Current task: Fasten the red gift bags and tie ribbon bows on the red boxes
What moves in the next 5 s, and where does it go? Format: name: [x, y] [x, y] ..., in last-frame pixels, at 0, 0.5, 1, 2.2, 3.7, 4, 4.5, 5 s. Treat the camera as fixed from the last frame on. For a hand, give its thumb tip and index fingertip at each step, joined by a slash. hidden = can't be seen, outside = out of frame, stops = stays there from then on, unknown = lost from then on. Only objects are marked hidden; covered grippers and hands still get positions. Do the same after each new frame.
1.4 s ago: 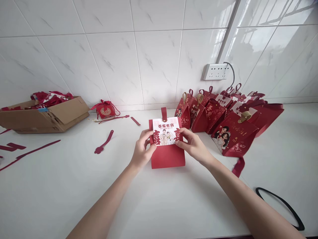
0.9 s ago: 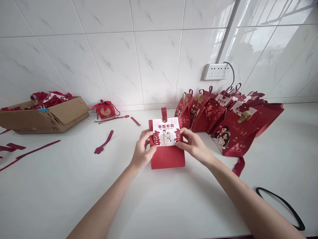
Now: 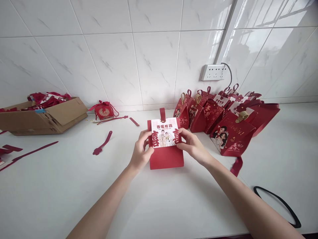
red gift bag with white illustrated flap: [166, 143] [166, 143] [166, 142] [165, 143] [165, 143] [167, 144] [168, 145] [171, 151]
left hand: [153, 147]/[158, 134] [156, 141]/[157, 133] [156, 140]/[157, 132] [155, 139]/[152, 128] [154, 139]/[152, 126] [158, 144]/[155, 129] [159, 147]/[155, 128] [164, 154]/[153, 127]
right hand: [179, 145]/[175, 139] [177, 144]/[172, 137] [177, 142]/[170, 132] [175, 135]/[173, 128] [175, 136]/[173, 129] [176, 135]/[176, 131] [175, 137]/[181, 121] [177, 138]/[181, 127]

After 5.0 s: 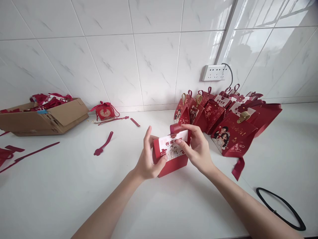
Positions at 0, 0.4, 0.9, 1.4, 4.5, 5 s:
left hand: [165, 154]/[154, 128] [166, 146]/[163, 136] [161, 146]/[153, 129] [164, 144]/[162, 146] unknown
right hand: [179, 138]/[182, 127] [176, 141]/[182, 126] [181, 138]/[176, 137] [181, 137]/[180, 139] unknown

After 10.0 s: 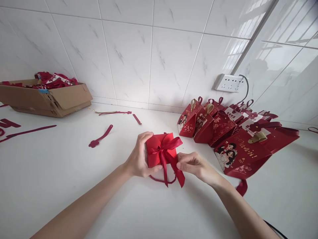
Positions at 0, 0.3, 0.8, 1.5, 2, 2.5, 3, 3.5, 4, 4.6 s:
left hand: [162, 167]/[153, 134] [162, 166]/[161, 142] [161, 167]/[165, 148] [161, 166]/[166, 148] [162, 166]/[166, 148] [159, 159]/[162, 142] [167, 169]/[168, 148] [167, 166]/[169, 147] stops
right hand: [176, 163]/[192, 172] [177, 164]/[190, 170] [177, 167]/[189, 172] [177, 166]/[190, 170] [180, 176]/[192, 188] unknown

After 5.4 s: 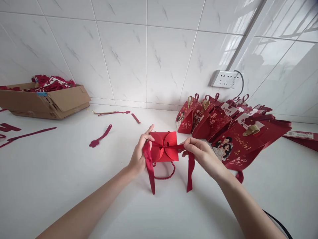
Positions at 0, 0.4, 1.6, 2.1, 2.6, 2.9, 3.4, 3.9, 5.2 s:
small red gift box with ribbon: [164, 147] [164, 149] [165, 154] [166, 156] [165, 160] [166, 163] [165, 162] [165, 164] [174, 175]
left hand: [152, 142]/[155, 143] [154, 137]/[148, 145] [152, 140]/[149, 147] [154, 139]/[145, 148] [169, 130]/[161, 140] [171, 151]/[157, 151] [145, 155]/[138, 148] [163, 145]/[148, 150] [164, 156]/[157, 159]
right hand: [183, 143]/[186, 152] [183, 139]/[185, 148] [187, 149]/[197, 153] [190, 155]/[198, 162] [164, 199]/[155, 206] [192, 177]/[192, 185] [193, 150]/[192, 149] [176, 154]/[184, 163] [175, 150]/[175, 158]

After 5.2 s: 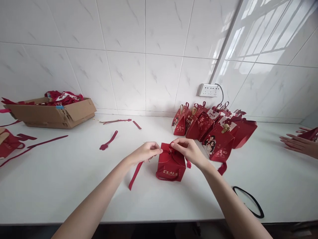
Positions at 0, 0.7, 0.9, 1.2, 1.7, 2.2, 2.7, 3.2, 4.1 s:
small red gift box with ribbon: [171, 163] [169, 159] [172, 154] stops
left hand: [164, 150]/[158, 153] [164, 153]/[156, 155] [167, 148]/[159, 149] [169, 143]/[166, 144] [174, 132]/[172, 132] [169, 136]/[168, 137] [171, 141]/[173, 142] [168, 138]/[171, 144] [171, 137]/[172, 143]
right hand: [171, 144]/[172, 151] [172, 142]/[171, 141] [172, 138]/[173, 134] [171, 138]/[169, 137] [171, 140]/[170, 141] [171, 139]/[170, 141] [172, 138]/[171, 141] [173, 138]/[171, 141] [175, 144]/[175, 145]

